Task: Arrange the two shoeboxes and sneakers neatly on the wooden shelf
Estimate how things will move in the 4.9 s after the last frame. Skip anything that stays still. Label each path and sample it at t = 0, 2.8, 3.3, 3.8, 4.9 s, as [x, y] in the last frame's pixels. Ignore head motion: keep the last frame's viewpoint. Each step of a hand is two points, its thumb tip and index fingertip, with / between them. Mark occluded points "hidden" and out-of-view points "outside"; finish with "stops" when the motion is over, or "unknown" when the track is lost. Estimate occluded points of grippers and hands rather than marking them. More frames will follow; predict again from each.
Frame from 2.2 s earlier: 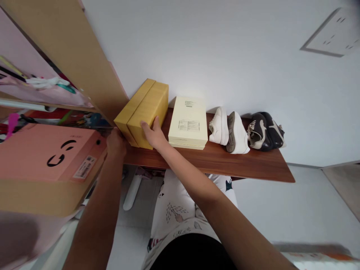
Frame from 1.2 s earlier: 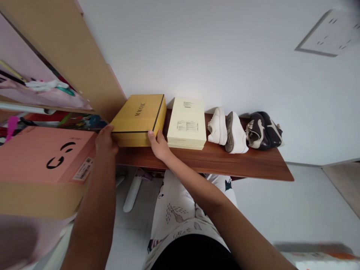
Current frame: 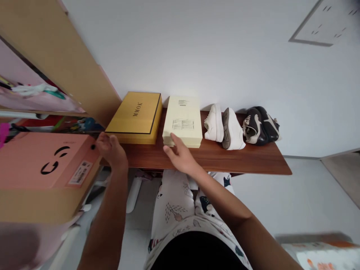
left hand: [117, 138]/[108, 135] [164, 137]/[161, 134] [164, 135]/[161, 132] [163, 132]/[160, 128] [220, 140]/[204, 130]
right hand: [164, 146]/[169, 133] [205, 139]/[195, 137] [198, 135]/[192, 134] [197, 132]/[191, 131] [232, 147]/[235, 142]

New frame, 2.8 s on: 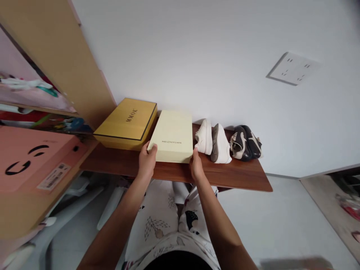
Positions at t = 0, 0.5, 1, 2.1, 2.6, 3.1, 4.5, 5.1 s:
white sneaker: [220, 145] [220, 145] [220, 145] [221, 144] [226, 140] [217, 138] stops
left hand: [155, 144]/[153, 141] [155, 143]/[152, 139] [154, 139]/[152, 136] [209, 152]/[195, 141] [212, 153]/[208, 142] [203, 154]/[206, 144] [243, 161]/[237, 152] [242, 158]/[243, 153]
right hand: [195, 150]/[185, 148] [189, 146]/[183, 145] [188, 142]/[182, 141] [220, 160]/[222, 155] [225, 156]/[228, 153] [216, 155]/[216, 150] [253, 153]/[257, 153] [252, 158]/[253, 151]

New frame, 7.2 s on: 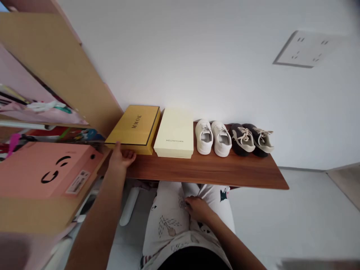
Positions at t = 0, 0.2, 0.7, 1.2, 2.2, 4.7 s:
cream shoebox: [175, 133] [175, 133] [175, 133] [183, 131] [179, 133] [179, 133]
left hand: [120, 143]/[123, 149] [120, 140]/[119, 143] [139, 156]/[139, 155] [144, 163]/[142, 163] [142, 156]/[143, 157] [254, 157]/[246, 146]
right hand: [187, 211]/[184, 207] [182, 197]/[181, 195] [180, 146]/[181, 153] [171, 147]/[176, 145] [200, 167]/[199, 160] [275, 151]/[278, 151]

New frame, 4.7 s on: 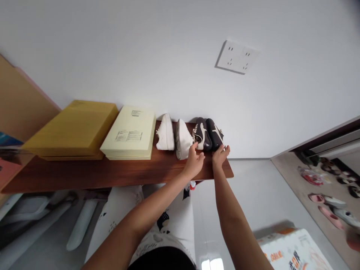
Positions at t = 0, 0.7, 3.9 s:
yellow shoebox: [73, 130] [73, 130] [60, 131]
left hand: [202, 153]/[197, 144] [108, 190]/[114, 189] outside/[33, 135]
right hand: [223, 147]/[227, 147] [212, 163]/[212, 161] [44, 134]/[76, 124]

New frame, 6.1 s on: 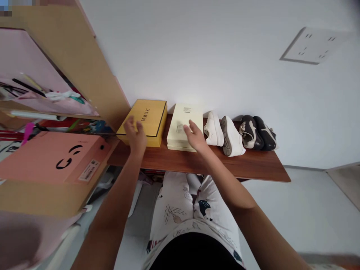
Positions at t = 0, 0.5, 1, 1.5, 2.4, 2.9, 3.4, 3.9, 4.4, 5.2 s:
left hand: [138, 122]/[134, 118] [165, 137]/[172, 139] [166, 140]/[168, 136] [175, 133]/[164, 125] [176, 144]/[178, 143] [169, 141]/[169, 140] [169, 137]/[168, 136] [168, 134]/[169, 134] [180, 156]/[173, 151] [222, 143]/[214, 136]
right hand: [183, 126]/[188, 121] [198, 135]/[196, 133] [203, 140]/[197, 138] [195, 132]/[194, 128] unknown

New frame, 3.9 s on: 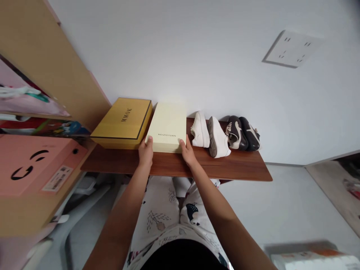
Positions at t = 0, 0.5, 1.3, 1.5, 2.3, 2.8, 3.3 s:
white sneaker: [218, 138] [218, 138] [221, 136] [219, 135] [213, 132] stops
left hand: [150, 136]/[152, 136] [163, 161]/[156, 155] [208, 145]/[200, 137] [207, 146]/[205, 137] [199, 145]/[202, 137] [198, 145]/[200, 139] [232, 150]/[231, 141]
right hand: [181, 141]/[186, 134] [213, 161]/[212, 154] [219, 153]/[220, 146] [218, 152]/[221, 145] [210, 148]/[211, 141] [207, 147]/[208, 140] [259, 142]/[264, 140]

